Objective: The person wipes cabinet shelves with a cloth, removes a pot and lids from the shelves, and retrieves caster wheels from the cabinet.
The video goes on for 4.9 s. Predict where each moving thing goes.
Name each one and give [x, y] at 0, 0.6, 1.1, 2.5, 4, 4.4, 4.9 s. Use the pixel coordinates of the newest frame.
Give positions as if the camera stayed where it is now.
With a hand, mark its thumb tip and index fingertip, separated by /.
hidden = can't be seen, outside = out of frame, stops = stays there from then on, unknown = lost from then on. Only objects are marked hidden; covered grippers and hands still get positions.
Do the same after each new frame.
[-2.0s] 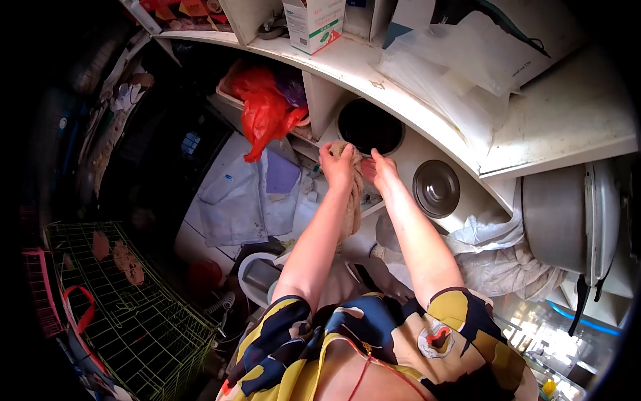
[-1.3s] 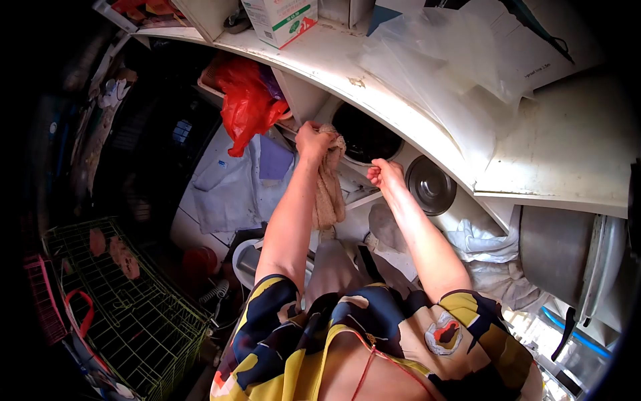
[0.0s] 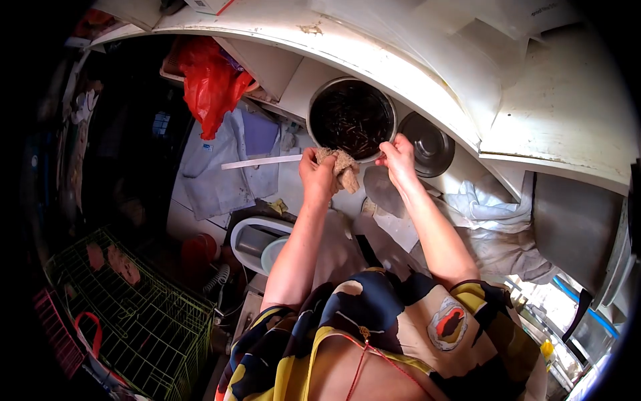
beige cleaning cloth: [342, 168] [338, 184] [337, 184] [314, 175] [321, 170] [311, 181] [313, 173]
steel pot with dark contents: [352, 119] [347, 131] [346, 132] [334, 123] [347, 114] stops
left hand: [331, 154]/[326, 153] [330, 167]/[323, 168] [330, 169]/[323, 168] [306, 157]/[303, 151] [314, 150]/[310, 143] [305, 163]/[302, 157] [302, 142]/[300, 139]
right hand: [382, 143]/[382, 142] [377, 155]/[379, 153] [376, 155]/[379, 153] [368, 142]/[372, 145] [433, 154]/[447, 147] [429, 161]/[444, 162] [392, 130]/[389, 134]

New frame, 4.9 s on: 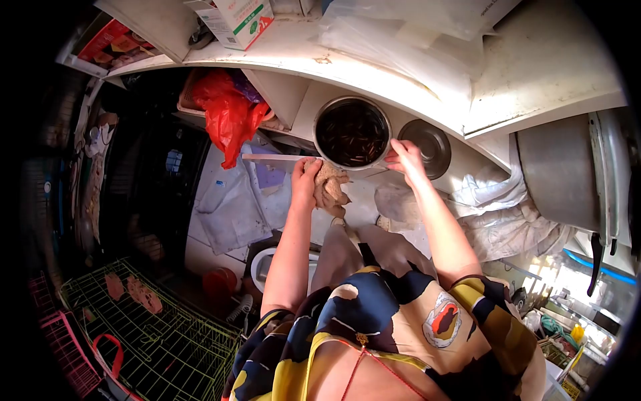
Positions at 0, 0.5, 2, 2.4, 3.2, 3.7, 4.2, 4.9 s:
beige cleaning cloth: [330, 187] [326, 175] [377, 299] [361, 300] [364, 306] [382, 326] [395, 334] [400, 358]
steel pot with dark contents: [353, 132] [350, 137] [395, 249] [342, 257] [317, 310] [341, 339] [358, 350] [374, 383]
left hand: [317, 160]/[315, 159] [321, 154]/[318, 154] [374, 275]/[368, 265] [347, 285]/[340, 272] [345, 314]/[340, 306] [365, 336]/[364, 324] [383, 345]/[376, 338] [393, 369]/[387, 367]
right hand: [393, 141]/[392, 145] [377, 152]/[379, 159] [422, 254]/[419, 255] [375, 254]/[375, 255] [325, 289]/[325, 290] [342, 318]/[343, 317] [360, 335]/[361, 335] [367, 375]/[370, 370]

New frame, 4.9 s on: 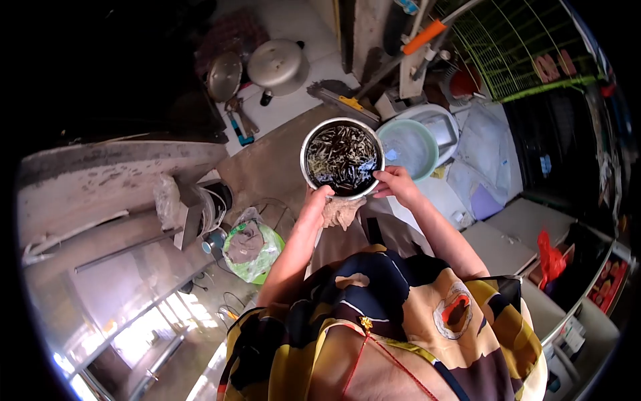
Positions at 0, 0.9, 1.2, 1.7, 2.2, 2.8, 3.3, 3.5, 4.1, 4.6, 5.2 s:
beige cleaning cloth: [342, 212] [270, 147] [211, 107] [171, 115] [177, 106] [197, 55] [199, 62] [199, 54] [231, 40] [325, 64] [451, 257]
steel pot with dark contents: [343, 158] [251, 91] [207, 44] outside outside outside outside outside outside hidden hidden
left hand: [330, 189]/[331, 180] [251, 124]/[247, 117] [198, 88]/[197, 82] [159, 108]/[164, 101] [165, 99]/[173, 97] [170, 63]/[184, 66] [183, 60]/[196, 59] [182, 52]/[195, 51] [201, 21]/[214, 10] [298, 21]/[332, 32] [465, 213]/[465, 226]
right hand: [376, 172]/[374, 177] [286, 93]/[288, 97] [241, 41]/[242, 44] outside outside outside outside outside [227, 79]/[235, 61] [359, 90]/[353, 88] [448, 306]/[456, 287]

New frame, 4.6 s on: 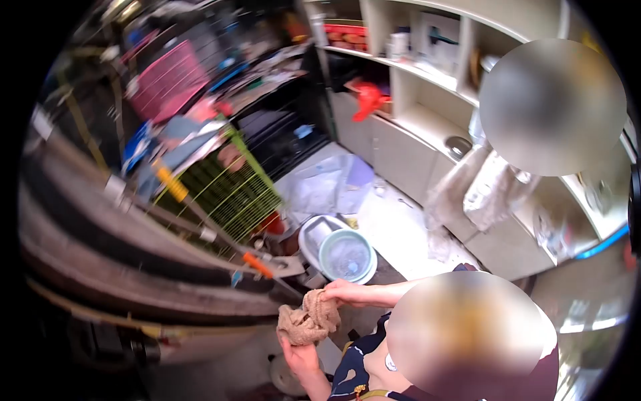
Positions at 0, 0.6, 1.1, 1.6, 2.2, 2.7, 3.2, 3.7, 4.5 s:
beige cleaning cloth: [309, 319] [397, 209] [422, 159] [425, 133] [408, 101] [392, 125] [394, 121] [415, 120] [428, 128]
left hand: [282, 338]/[284, 318] [369, 213]/[377, 206] [405, 160]/[410, 161] [424, 141]/[415, 133] [400, 144]/[395, 141] [371, 139]/[367, 138] [374, 138]/[372, 137] [370, 147]/[367, 147] [382, 146]/[380, 147]
right hand: [321, 296]/[319, 301] [424, 195]/[413, 195] [431, 157]/[430, 152] [430, 133]/[427, 135] [407, 95]/[412, 91] [395, 118]/[400, 121] [399, 111]/[404, 114] [409, 102]/[415, 96] [436, 120]/[441, 117]

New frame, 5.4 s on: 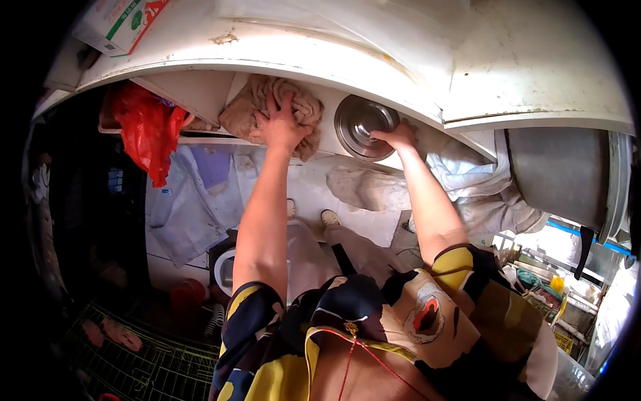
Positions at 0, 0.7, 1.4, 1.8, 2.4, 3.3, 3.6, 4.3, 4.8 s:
beige cleaning cloth: [272, 112] [278, 122] [430, 211] [440, 261] [463, 303] [459, 340] [444, 350] [433, 388] [427, 398]
round steel lid: [367, 127] [354, 147] [457, 241] [501, 293] [491, 350] [431, 393] outside outside outside
left hand: [309, 131]/[291, 94] [311, 130]/[295, 93] [418, 235]/[440, 204] [447, 257]/[452, 236] [473, 296]/[473, 291] [474, 333]/[466, 338] [459, 349]/[451, 349] [444, 389]/[438, 385] outside/[428, 398]
right hand: [370, 136]/[395, 124] [372, 147]/[376, 138] [411, 226]/[415, 212] [481, 321]/[491, 313] [474, 361]/[483, 359] outside outside outside outside

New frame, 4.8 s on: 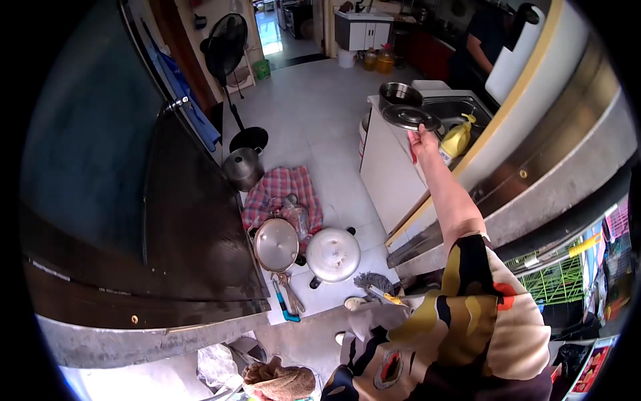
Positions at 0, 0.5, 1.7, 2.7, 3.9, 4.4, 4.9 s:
beige cleaning cloth: [279, 381] [283, 361] outside outside outside outside outside
round steel lid: [411, 117] [402, 104] hidden hidden hidden hidden hidden
left hand: [251, 374]/[250, 359] [256, 355]/[255, 342] outside outside outside outside outside
right hand: [419, 124]/[418, 122] [414, 105]/[406, 109] [311, 377]/[298, 377] outside outside outside outside

